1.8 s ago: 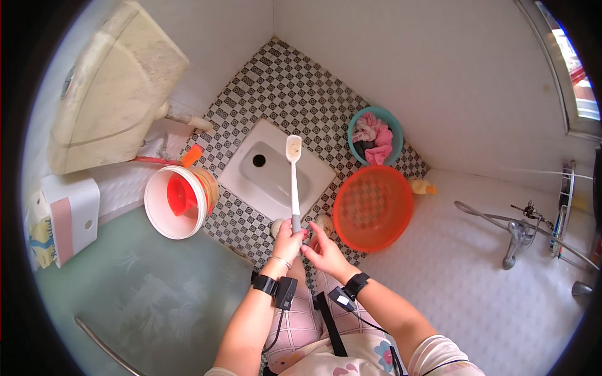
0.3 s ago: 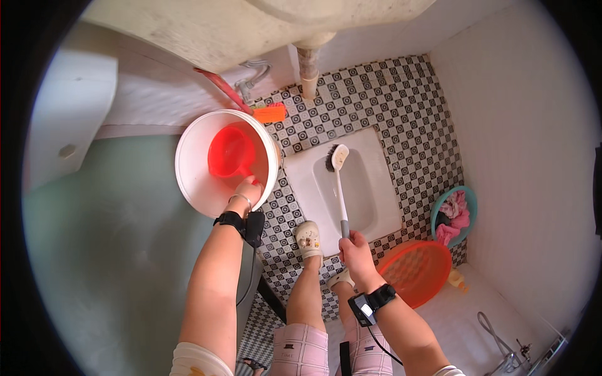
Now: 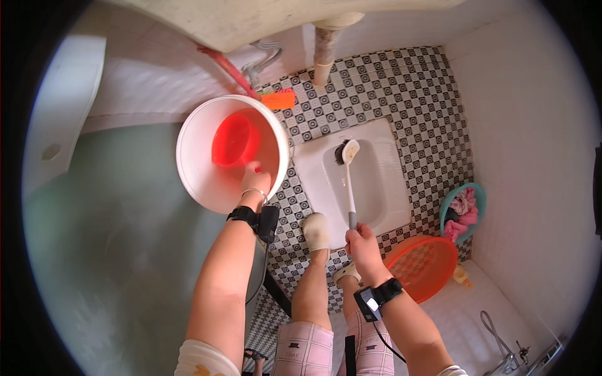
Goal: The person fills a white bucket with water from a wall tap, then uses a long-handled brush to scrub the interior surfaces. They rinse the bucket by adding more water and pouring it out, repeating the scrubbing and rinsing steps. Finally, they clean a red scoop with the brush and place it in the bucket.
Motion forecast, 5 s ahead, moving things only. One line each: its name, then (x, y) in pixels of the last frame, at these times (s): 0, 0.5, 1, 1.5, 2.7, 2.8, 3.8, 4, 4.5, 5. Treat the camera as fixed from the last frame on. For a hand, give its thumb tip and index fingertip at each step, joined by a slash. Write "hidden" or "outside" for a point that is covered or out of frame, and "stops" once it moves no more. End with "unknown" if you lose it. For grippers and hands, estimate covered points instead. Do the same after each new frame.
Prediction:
white long-handled scrub brush: (350, 188) (346, 191) (344, 181) (342, 179) (472, 142) (473, 140) (453, 64) (463, 60) (459, 63) (438, 71)
red plastic water scoop: (237, 142) (228, 153) (253, 141) (224, 133) (488, 57) (489, 56) (439, 68) (440, 72) (441, 82) (435, 88)
left hand: (263, 172)/(256, 164) (236, 187)/(229, 180) (248, 177)/(244, 173) (240, 188)/(233, 183) (440, 100)/(429, 96) (442, 99)/(431, 96) (394, 113)/(387, 106) (397, 105)/(390, 99) (397, 113)/(392, 106) (391, 116)/(384, 109)
right hand: (348, 233)/(347, 227) (347, 235)/(348, 229) (347, 228)/(350, 221) (343, 231)/(349, 223) (475, 180)/(475, 178) (477, 179)/(477, 176) (450, 87)/(453, 84) (466, 81)/(466, 76) (463, 85)/(461, 79) (436, 95)/(434, 94)

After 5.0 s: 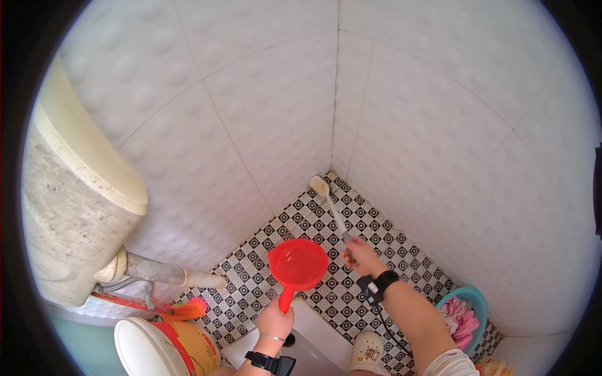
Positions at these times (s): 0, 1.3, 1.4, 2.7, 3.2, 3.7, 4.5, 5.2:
white long-handled scrub brush: (335, 211) (303, 213) (298, 221) (331, 218) (318, 246) (359, 214) (375, 226) (373, 223)
red plastic water scoop: (297, 268) (285, 270) (286, 271) (280, 251) (285, 255) (287, 261) (291, 259) (315, 257)
left hand: (291, 306)/(284, 300) (284, 312)/(276, 303) (285, 311)/(276, 303) (269, 287)/(260, 279) (276, 292)/(268, 286) (279, 298)/(271, 292) (283, 298)/(276, 290) (307, 300)/(297, 292)
right hand: (345, 242)/(345, 239) (297, 243)/(299, 240) (294, 252)/(295, 248) (353, 250)/(347, 238) (349, 266)/(342, 259) (390, 247)/(383, 229) (387, 263)/(385, 245) (388, 256)/(386, 240)

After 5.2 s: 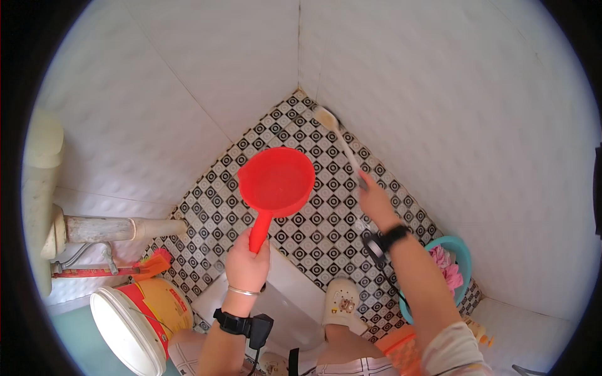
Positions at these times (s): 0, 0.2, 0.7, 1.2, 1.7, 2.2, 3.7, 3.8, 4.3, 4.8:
white long-handled scrub brush: (346, 149) (345, 149) (346, 148) (369, 206) (352, 252) (331, 209) (262, 175) (244, 202) (228, 219) (201, 208)
red plastic water scoop: (275, 187) (283, 192) (302, 201) (295, 166) (290, 216) (239, 210) (184, 261) (187, 261) (196, 277) (194, 273)
left hand: (266, 241)/(256, 231) (271, 246)/(260, 235) (282, 252)/(271, 238) (274, 201)/(269, 192) (264, 258)/(260, 236) (220, 256)/(217, 235) (183, 302)/(172, 286) (185, 302)/(174, 286) (198, 315)/(188, 302) (200, 315)/(187, 299)
right hand: (362, 189)/(360, 170) (360, 190)/(358, 171) (359, 184)/(357, 167) (378, 255)/(381, 235) (379, 294)/(379, 278) (362, 248)/(358, 230) (291, 210)/(285, 195) (281, 235)/(272, 220) (271, 238)/(263, 225) (242, 221)/(227, 213)

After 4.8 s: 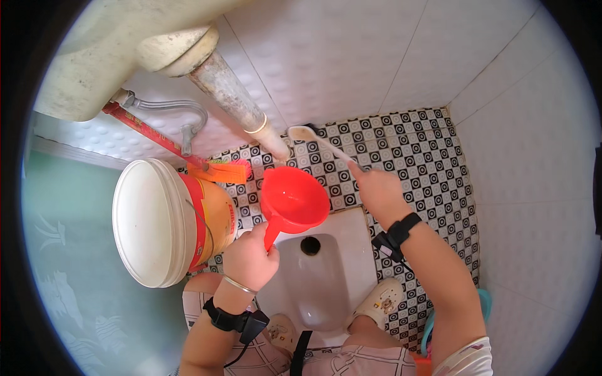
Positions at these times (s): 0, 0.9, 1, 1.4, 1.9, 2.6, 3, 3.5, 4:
white long-handled scrub brush: (331, 149) (352, 146) (320, 153) (334, 163) (338, 157) (348, 222) (342, 226) (373, 227) (400, 201)
red plastic water scoop: (293, 204) (299, 198) (304, 204) (302, 218) (285, 225) (297, 177) (315, 159) (340, 165) (359, 156)
left hand: (270, 249)/(264, 225) (277, 244)/(272, 221) (279, 247)/(274, 225) (279, 260)/(273, 239) (262, 269)/(259, 246) (275, 236)/(263, 215) (298, 221)/(284, 200) (319, 221)/(309, 199) (335, 215)/(325, 194)
right hand: (365, 184)/(353, 168) (390, 174)/(376, 159) (361, 178)/(346, 162) (373, 197)/(360, 181) (372, 194)/(364, 175) (383, 265)/(376, 248) (377, 268)/(372, 250) (401, 272)/(399, 254) (417, 244)/(416, 228)

